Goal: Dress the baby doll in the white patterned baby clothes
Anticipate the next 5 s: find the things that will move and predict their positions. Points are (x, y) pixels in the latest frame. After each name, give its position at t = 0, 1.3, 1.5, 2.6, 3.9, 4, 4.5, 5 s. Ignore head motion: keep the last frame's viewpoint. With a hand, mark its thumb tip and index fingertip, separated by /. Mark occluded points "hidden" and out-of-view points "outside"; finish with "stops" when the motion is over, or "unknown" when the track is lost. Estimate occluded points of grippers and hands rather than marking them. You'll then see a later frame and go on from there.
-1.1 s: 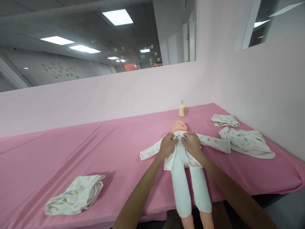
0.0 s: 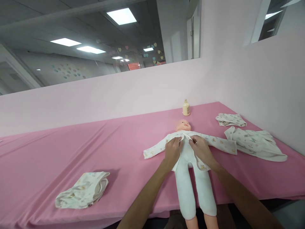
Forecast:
left hand: (180, 141)/(182, 139) (182, 142)/(185, 142) (183, 140)/(183, 144) (184, 143)/(183, 141) (183, 153)/(188, 148) (183, 153)/(188, 148) (188, 149)/(189, 148) (188, 150)/(190, 149)
right hand: (191, 141)/(192, 146) (187, 145)/(180, 142) (187, 145)/(181, 142) (188, 148)/(184, 139) (196, 151)/(191, 150) stops

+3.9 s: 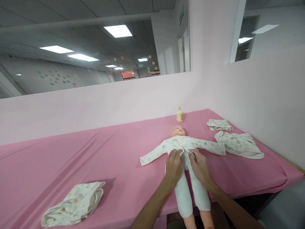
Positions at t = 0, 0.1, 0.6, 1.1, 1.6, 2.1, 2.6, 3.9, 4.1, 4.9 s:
left hand: (179, 156)/(183, 152) (179, 156)/(184, 152) (183, 152)/(184, 151) (184, 153)/(185, 152) (184, 153)/(185, 154) (183, 155)/(186, 155) (182, 154)/(186, 155) (183, 154)/(184, 153) (182, 154)/(184, 152) (180, 153)/(179, 152)
right hand: (190, 153)/(186, 153) (190, 153)/(186, 153) (190, 153)/(186, 153) (190, 153)/(186, 152) (189, 154)/(185, 153) (189, 156)/(184, 154) (189, 160)/(183, 155) (187, 162)/(182, 159) (187, 162)/(183, 154) (187, 162)/(182, 156)

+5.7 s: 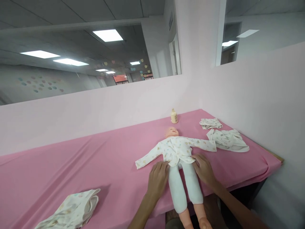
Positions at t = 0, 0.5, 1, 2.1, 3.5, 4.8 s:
white patterned baby shirt: (176, 149) (175, 141) (175, 145) (175, 144) stops
white patterned baby pants: (71, 210) (71, 210) (71, 210) (71, 210) (63, 216) hidden
left hand: (166, 167)/(169, 165) (162, 140)/(164, 142) (161, 161)/(164, 157) unknown
right hand: (194, 160)/(190, 158) (185, 136)/(186, 140) (191, 157)/(194, 160) (188, 144)/(189, 142) (192, 146)/(193, 146) (167, 146)/(164, 146)

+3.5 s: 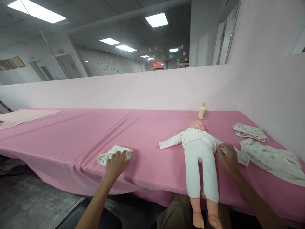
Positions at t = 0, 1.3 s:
left hand: (129, 158)/(127, 154) (170, 148)/(168, 143)
right hand: (218, 147)/(218, 147) (199, 136)/(195, 135)

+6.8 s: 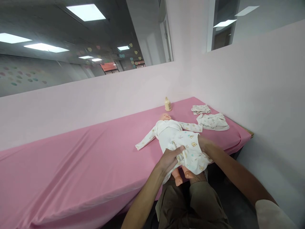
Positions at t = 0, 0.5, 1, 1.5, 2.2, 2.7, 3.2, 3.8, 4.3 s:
white patterned baby pants: (189, 153) (185, 168) (185, 216) (182, 204) (176, 197) (174, 191) (172, 175) (171, 166) (170, 166)
left hand: (184, 146)/(187, 143) (180, 157)/(182, 153) (167, 188)/(167, 183) (173, 184)/(175, 176) (167, 175)/(170, 166) (170, 178)/(169, 170) (172, 180)/(173, 173) (157, 168)/(158, 163) (165, 171)/(159, 163)

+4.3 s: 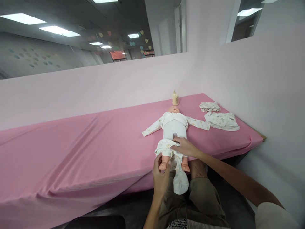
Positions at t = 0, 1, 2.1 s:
white patterned baby pants: (174, 159) (178, 168) (170, 156)
left hand: (170, 163)/(164, 155) (180, 154)/(176, 149) (163, 129)/(165, 125)
right hand: (172, 146)/(173, 146) (185, 182)/(181, 178) (173, 143)/(170, 138)

